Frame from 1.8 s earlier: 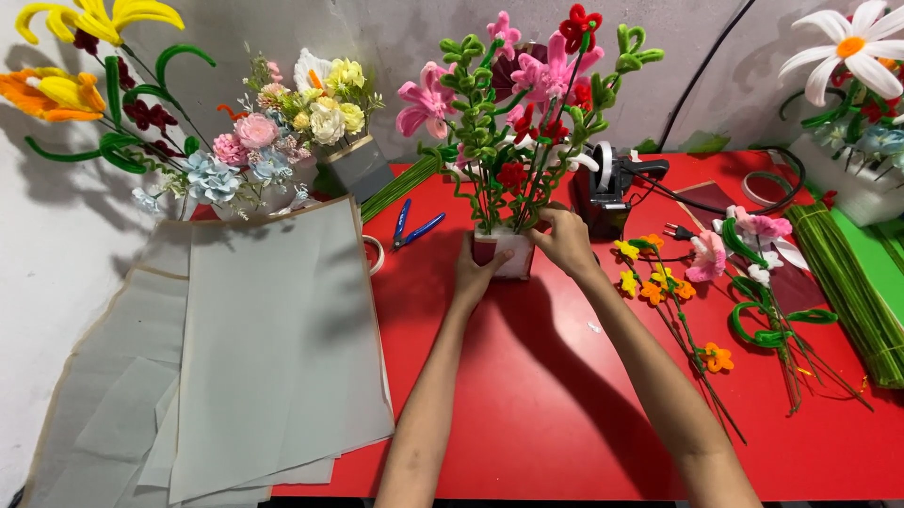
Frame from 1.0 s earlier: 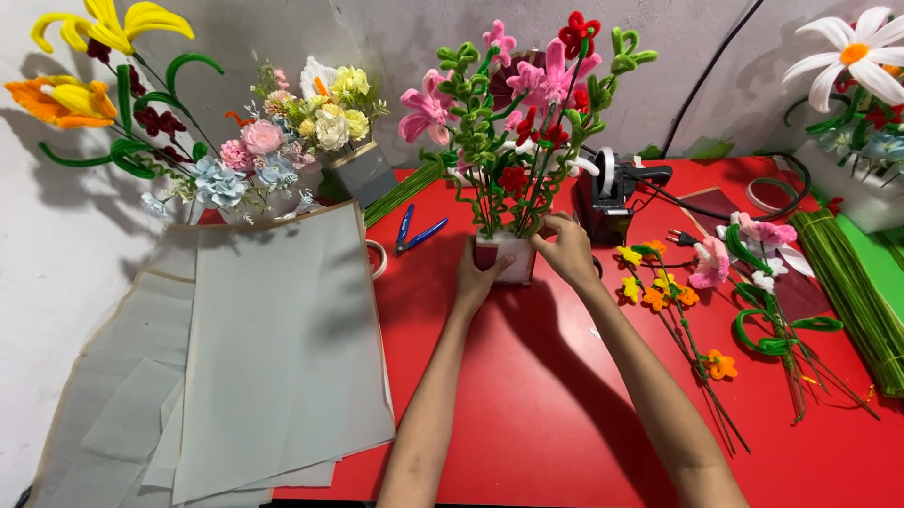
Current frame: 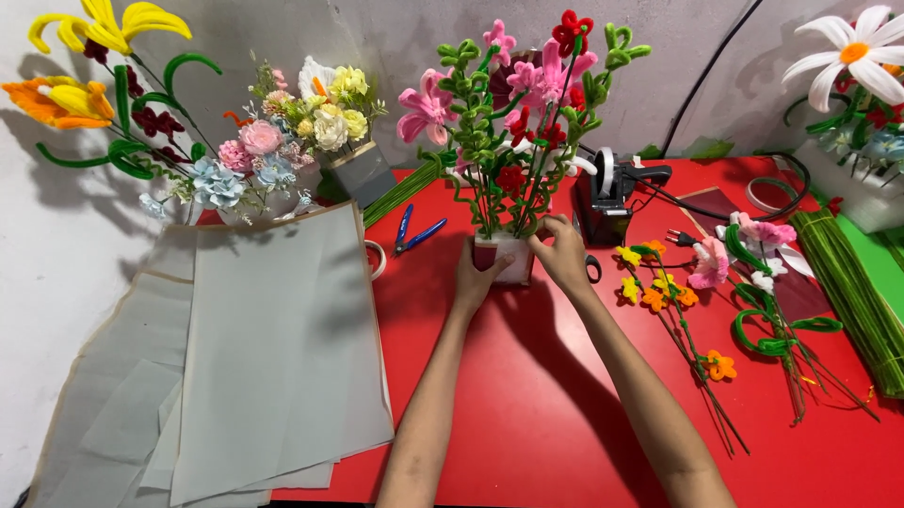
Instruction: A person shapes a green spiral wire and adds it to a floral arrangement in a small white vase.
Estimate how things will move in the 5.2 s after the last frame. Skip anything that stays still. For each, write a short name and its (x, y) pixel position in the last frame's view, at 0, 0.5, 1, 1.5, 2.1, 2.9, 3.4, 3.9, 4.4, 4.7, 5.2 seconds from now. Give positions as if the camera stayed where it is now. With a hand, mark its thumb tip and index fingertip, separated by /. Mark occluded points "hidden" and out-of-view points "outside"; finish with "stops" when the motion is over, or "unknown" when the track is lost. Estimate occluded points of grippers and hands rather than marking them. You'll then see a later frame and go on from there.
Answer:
right hand: (529, 237)/(532, 236) (528, 237)/(527, 234) (529, 233)/(526, 231) (527, 242)/(527, 235) (525, 241)/(525, 232) (525, 240)/(527, 225) (524, 240)/(525, 230) (533, 224)/(528, 223) (570, 214)/(565, 214) (594, 152)/(590, 146) (567, 137)/(572, 136)

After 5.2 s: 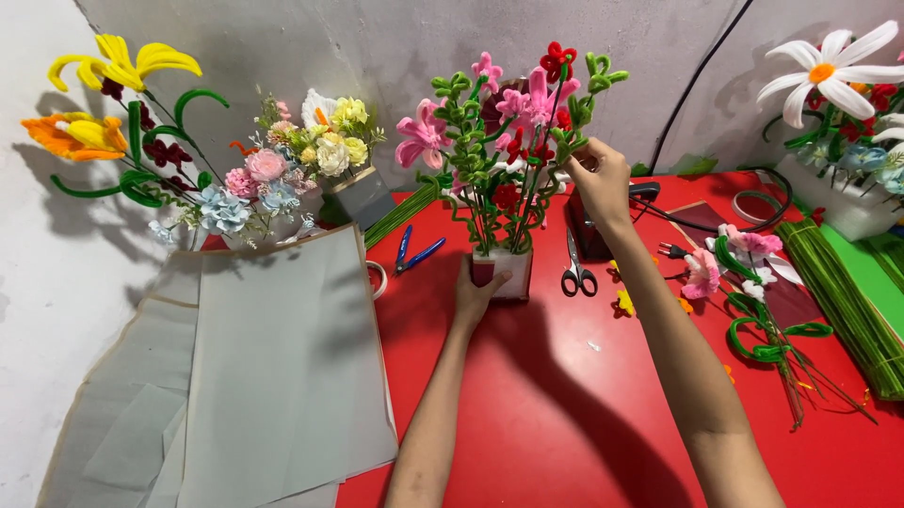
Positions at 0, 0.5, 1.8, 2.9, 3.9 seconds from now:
small white vase with pipe-cleaner flowers: (501, 272) (509, 268) (515, 266) (519, 266) (515, 274)
right hand: (557, 157)/(561, 156) (566, 158)/(567, 153) (579, 158)/(572, 151) (564, 179)/(575, 158) (532, 277)/(541, 246)

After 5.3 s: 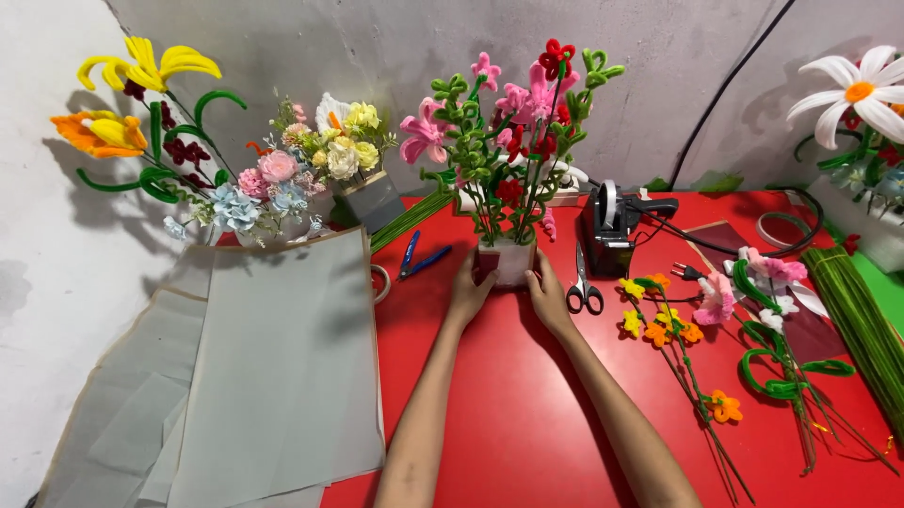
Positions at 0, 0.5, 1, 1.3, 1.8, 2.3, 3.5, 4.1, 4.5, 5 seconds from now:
small white vase with pipe-cleaner flowers: (506, 261) (501, 236) (496, 213) stops
green pipe cleaner: hidden hidden hidden hidden hidden hidden hidden (405, 160) (418, 194) (418, 205)
left hand: (500, 269)/(478, 240) (497, 241)/(479, 216) (491, 220)/(475, 199) (497, 217)/(472, 190) (493, 232)/(480, 208) (461, 218)/(452, 198) (373, 234)/(380, 232) (378, 214)/(376, 212) (381, 232)/(379, 229) (371, 240)/(373, 228)
right hand: (525, 268)/(532, 243) (526, 274)/(530, 251) (522, 274)/(525, 254) (526, 269)/(528, 250) (534, 240)/(537, 223) (525, 240)/(516, 231) (534, 304)/(525, 303) stops

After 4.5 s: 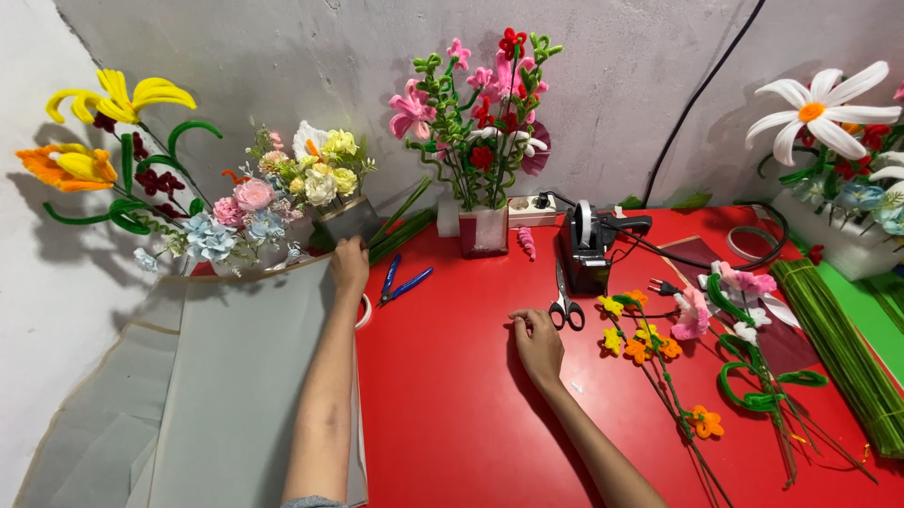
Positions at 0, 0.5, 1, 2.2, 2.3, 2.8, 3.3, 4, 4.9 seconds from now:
blue-handled wire cutters: (397, 285) (397, 285) (397, 285) (397, 285) (397, 285) (397, 285) (397, 285) (407, 276) (482, 292)
green pipe cleaner: (400, 213) (400, 224) (399, 221) (390, 199) (393, 196) (393, 221) (521, 330) (522, 366) (546, 400)
left hand: (364, 251)/(361, 248) (354, 260)/(355, 247) (352, 259)/(349, 243) (361, 251)/(373, 235) (362, 247)/(374, 228) (358, 259)/(374, 249) (446, 341)/(453, 321) (407, 292)/(407, 277) (476, 304)/(483, 295)
right hand: (518, 321)/(509, 319) (516, 320)/(508, 320) (516, 319)/(507, 318) (517, 320)/(508, 319) (517, 319)/(509, 319) (521, 318)/(511, 317) (464, 337)/(454, 311) (498, 318)/(483, 312) (493, 305)/(480, 313)

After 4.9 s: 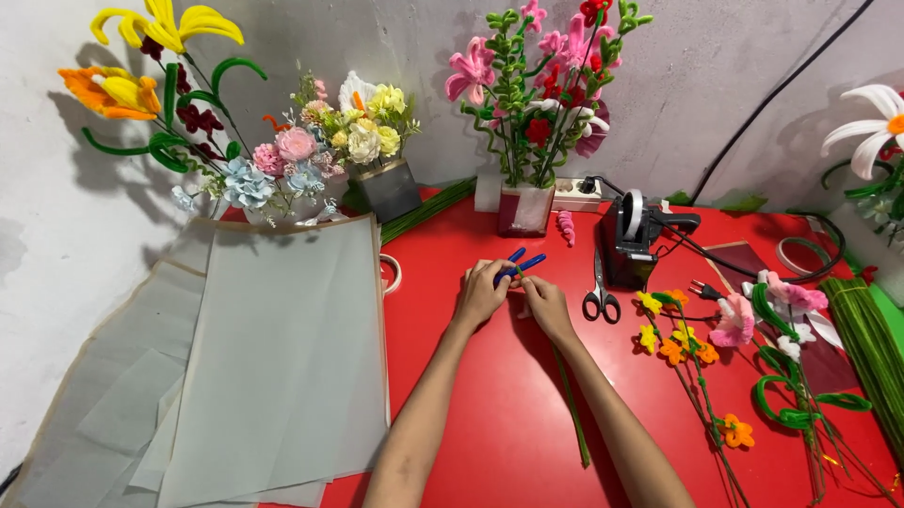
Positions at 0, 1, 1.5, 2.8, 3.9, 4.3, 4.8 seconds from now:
green pipe cleaner: (566, 381) (562, 378) (562, 374) (561, 366) (572, 276) (598, 263) (518, 268)
right hand: (524, 281)/(509, 287) (515, 284)/(507, 286) (514, 281)/(510, 282) (518, 278)/(518, 266) (520, 257)/(525, 263) (515, 248)/(520, 251) (526, 278)/(517, 276)

